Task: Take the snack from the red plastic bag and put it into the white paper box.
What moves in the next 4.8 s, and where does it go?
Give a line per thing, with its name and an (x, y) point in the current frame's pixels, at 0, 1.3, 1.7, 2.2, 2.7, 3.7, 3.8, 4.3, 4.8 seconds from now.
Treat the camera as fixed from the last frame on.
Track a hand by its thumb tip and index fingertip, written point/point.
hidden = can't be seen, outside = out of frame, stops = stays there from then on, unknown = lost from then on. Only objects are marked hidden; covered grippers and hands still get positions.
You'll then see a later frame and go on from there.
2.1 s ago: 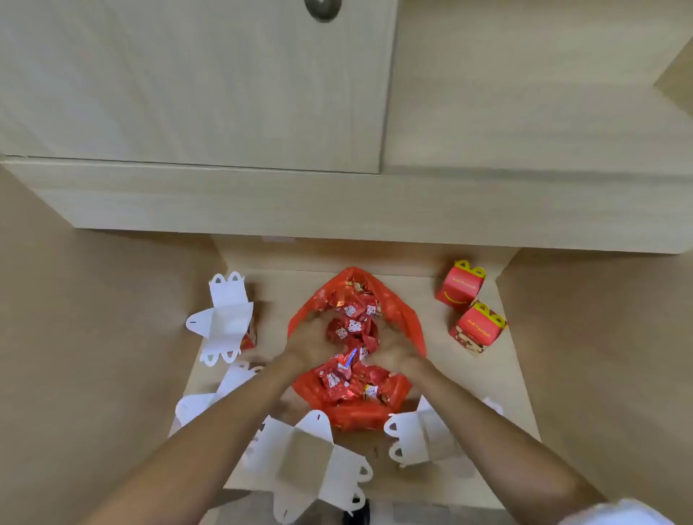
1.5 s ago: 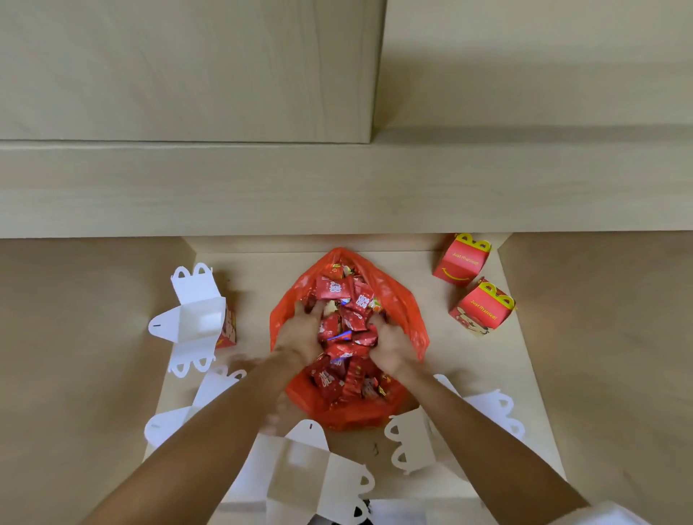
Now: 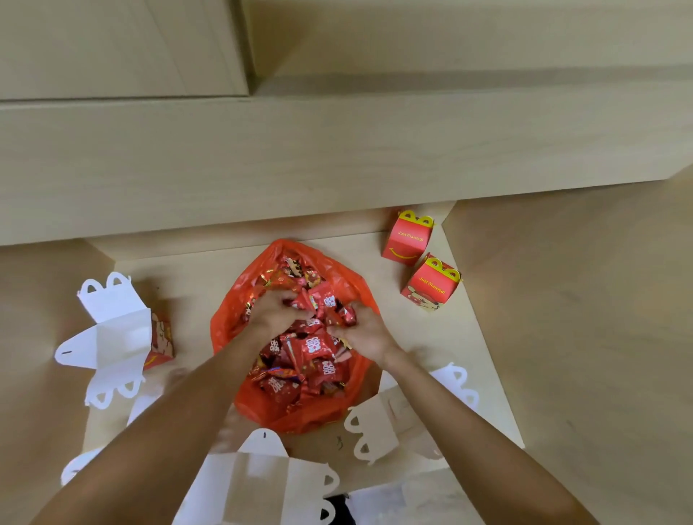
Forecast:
handful of red snack packets: (319, 316) (397, 418) (409, 412) stops
handful of red snack packets: hidden hidden hidden hidden hidden (300, 311) (303, 311) (302, 318) (277, 411)
left hand: (316, 315)/(299, 296) (400, 458)/(387, 437) (412, 414)/(404, 390) (378, 361)/(388, 373) (273, 385)/(259, 315) (278, 316)/(270, 297) (269, 312)/(268, 299) (247, 308)/(250, 302) (220, 452)/(232, 447)
right hand: (330, 331)/(336, 314) (426, 402)/(432, 400) (462, 391)/(445, 386) (448, 369)/(427, 363) (296, 380)/(307, 308) (309, 326)/(315, 308) (313, 325)/(319, 309) (309, 328)/(314, 309) (299, 383)/(299, 353)

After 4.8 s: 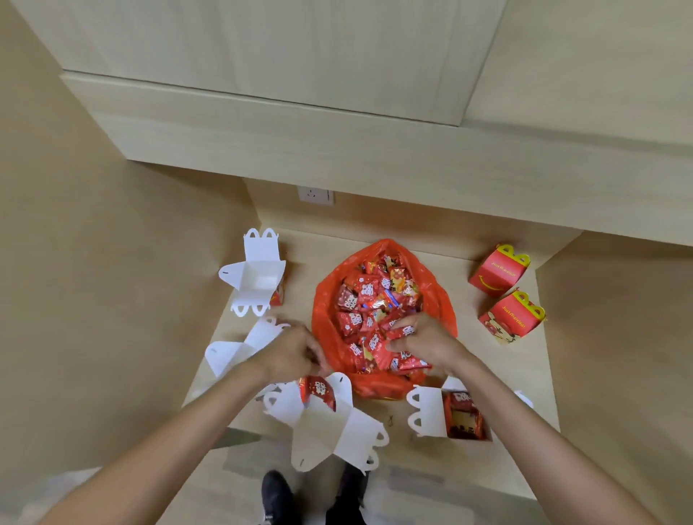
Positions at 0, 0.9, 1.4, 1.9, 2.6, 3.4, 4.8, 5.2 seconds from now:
handful of red snack packets: (352, 368) (324, 416) stops
handful of red snack packets: hidden hidden hidden hidden (377, 285) (372, 284) (247, 372) (247, 372)
left hand: (315, 370)/(324, 371) (297, 386)/(309, 397) (296, 395)/(308, 394) (329, 345)/(339, 324) (381, 289)/(364, 270) (356, 284)/(353, 266) (185, 360)/(207, 348) (262, 326)/(282, 316)
right hand: (382, 346)/(386, 327) (331, 450)/(320, 420) (333, 413)/(319, 398) (361, 342)/(390, 315) (375, 287)/(397, 267) (397, 287)/(396, 277) (248, 337)/(232, 342) (336, 305)/(326, 295)

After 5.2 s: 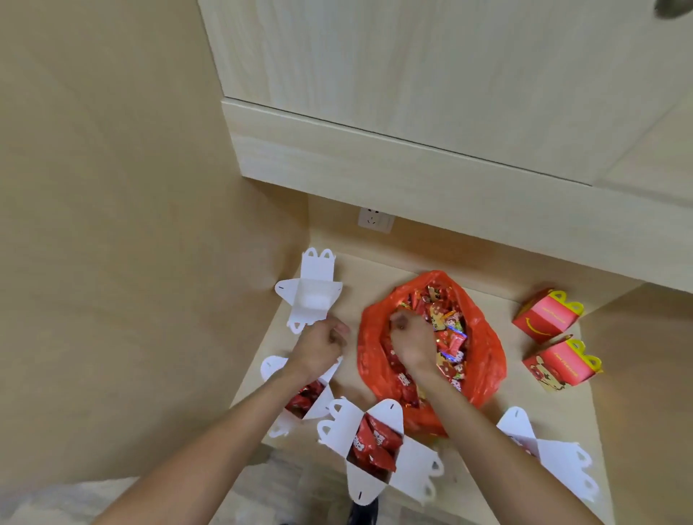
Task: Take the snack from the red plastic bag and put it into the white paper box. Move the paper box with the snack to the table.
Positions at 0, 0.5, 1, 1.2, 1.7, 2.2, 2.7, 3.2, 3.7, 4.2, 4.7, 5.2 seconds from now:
white paper box with red sides: (376, 448) (376, 448) (376, 448) (376, 448) (376, 448) (376, 448) (376, 448) (376, 448) (376, 448) (376, 448) (376, 448) (407, 462)
handful of red snack packets: (376, 445) (376, 445) (376, 445) (376, 445) (376, 445) (376, 445) (376, 445) (376, 445) (376, 445) (376, 445) (376, 445) (408, 462)
handful of red snack packets: hidden hidden (418, 337) (419, 331) (423, 318) (328, 272) (314, 292) (313, 291) (317, 291) (312, 291) stops
left hand: (328, 344)/(348, 337) (393, 355)/(420, 320) (412, 329)/(409, 324) (423, 320)/(425, 321) (407, 313)/(417, 308) (300, 261)/(307, 272) (291, 269)/(288, 269) (305, 271)/(303, 282) (296, 282)/(307, 281) (383, 324)/(382, 324) (384, 428)/(402, 389) (412, 442)/(422, 435)
right hand: (400, 332)/(388, 321) (454, 375)/(436, 318) (434, 347)/(436, 319) (430, 343)/(432, 320) (438, 328)/(444, 309) (342, 289)/(337, 276) (317, 283)/(313, 281) (332, 264)/(315, 263) (344, 269)/(328, 268) (391, 285)/(377, 275) (532, 423)/(527, 408) (541, 484)/(521, 480)

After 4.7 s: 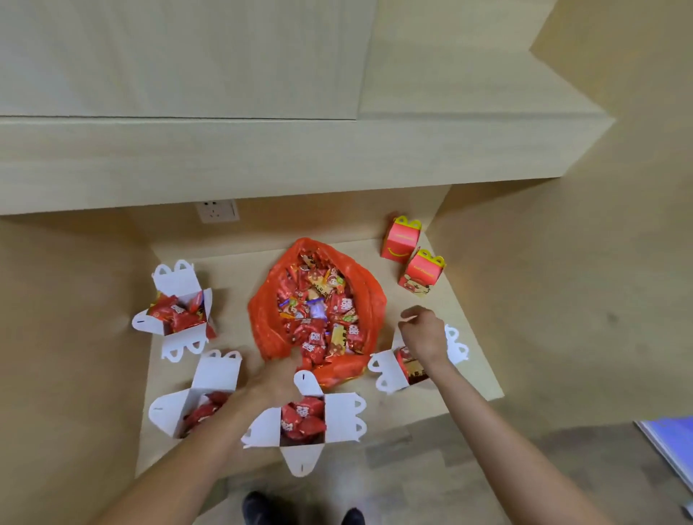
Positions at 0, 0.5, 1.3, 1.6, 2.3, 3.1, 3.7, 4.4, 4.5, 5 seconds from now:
white paper box with red sides: (415, 363) (414, 363) (536, 385) (648, 512) hidden hidden hidden hidden hidden hidden
white paper box with red sides: (303, 421) (333, 416) (449, 362) (529, 425) outside hidden hidden hidden hidden hidden
handful of red snack packets: (412, 365) (411, 363) (523, 381) (630, 500) hidden hidden hidden hidden hidden hidden
handful of red snack packets: (303, 419) (333, 415) (451, 363) (531, 426) outside hidden hidden hidden hidden hidden
left hand: (300, 400)/(305, 358) (328, 397)/(335, 387) (438, 370)/(438, 349) (515, 429)/(516, 405) outside unknown
right hand: (408, 328)/(402, 318) (432, 369)/(420, 374) (556, 420)/(546, 400) outside unknown

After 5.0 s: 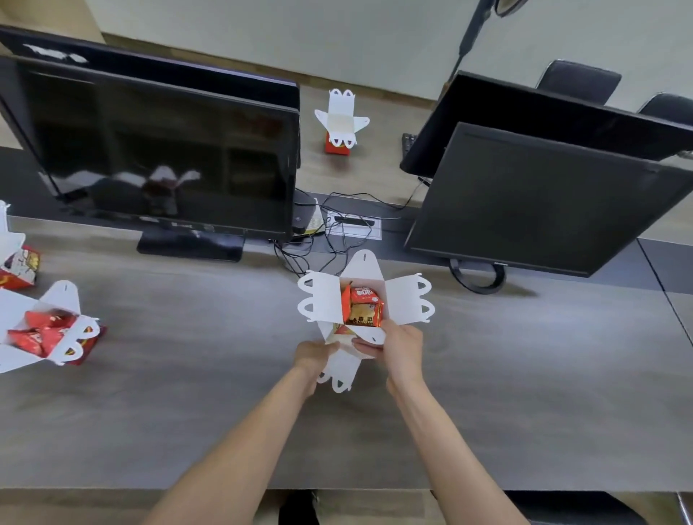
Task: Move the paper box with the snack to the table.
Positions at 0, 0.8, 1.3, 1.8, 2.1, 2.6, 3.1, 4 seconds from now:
white paper box with red sides: (363, 304) (326, 332) (332, 328) (332, 328) (332, 328) (332, 328) hidden hidden
white paper box with red sides: (45, 333) (45, 333) (40, 333) (34, 333) (65, 335) (71, 336) (3, 267) outside
empty white paper box: (346, 349) (207, 333) outside outside outside outside outside outside
empty white paper box: (9, 254) (9, 254) (9, 254) (9, 254) (9, 254) (9, 256) outside outside
handful of red snack packets: (363, 305) (326, 333) (332, 329) (332, 329) (332, 329) (332, 329) hidden hidden
handful of red snack packets: (43, 333) (43, 333) (45, 333) (46, 332) (78, 336) (88, 339) (32, 272) hidden
left hand: (335, 341)/(336, 348) (189, 358)/(187, 370) outside outside outside outside outside outside
right hand: (379, 328)/(366, 318) (337, 338)/(331, 355) (111, 369)/(127, 390) outside/(42, 300) (52, 316)/(64, 319) (78, 320)/(72, 323) (9, 266)/(6, 279) outside

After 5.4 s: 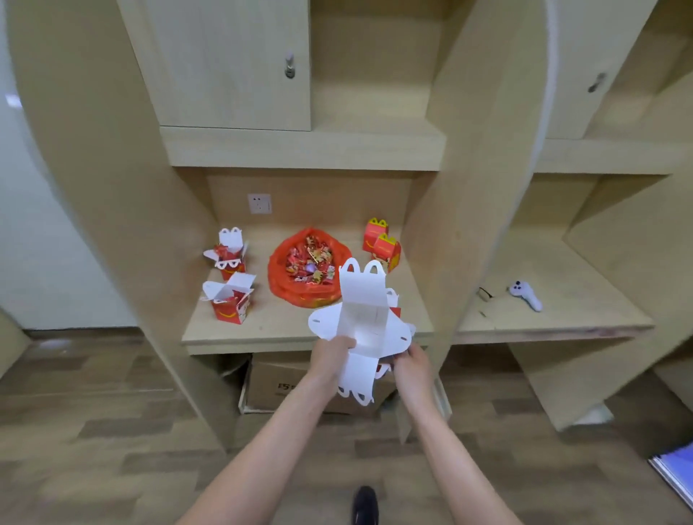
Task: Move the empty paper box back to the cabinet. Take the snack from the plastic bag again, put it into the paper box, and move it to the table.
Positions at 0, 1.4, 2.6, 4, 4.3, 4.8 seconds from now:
white paper box with red sides: (230, 299) (230, 299) (233, 296) (456, 390) outside outside
white paper box with red sides: (228, 258) (228, 258) (231, 256) (537, 373) outside outside
empty white paper box: (362, 326) (371, 268) (370, 264) (370, 264) hidden hidden
empty white paper box: (381, 330) (386, 265) (387, 269) (387, 269) hidden hidden
handful of red snack packets: hidden (239, 274) (234, 301) (455, 392) outside outside
handful of red snack packets: (227, 255) (227, 255) (229, 254) (537, 370) outside outside
left hand: (353, 348)/(356, 336) (337, 254)/(338, 259) (229, 286)/(226, 294) (438, 379)/(438, 381) (660, 515)/(663, 517) outside
right hand: (395, 356)/(380, 349) (377, 234)/(374, 226) (238, 257)/(236, 257) (558, 394)/(534, 412) outside unknown

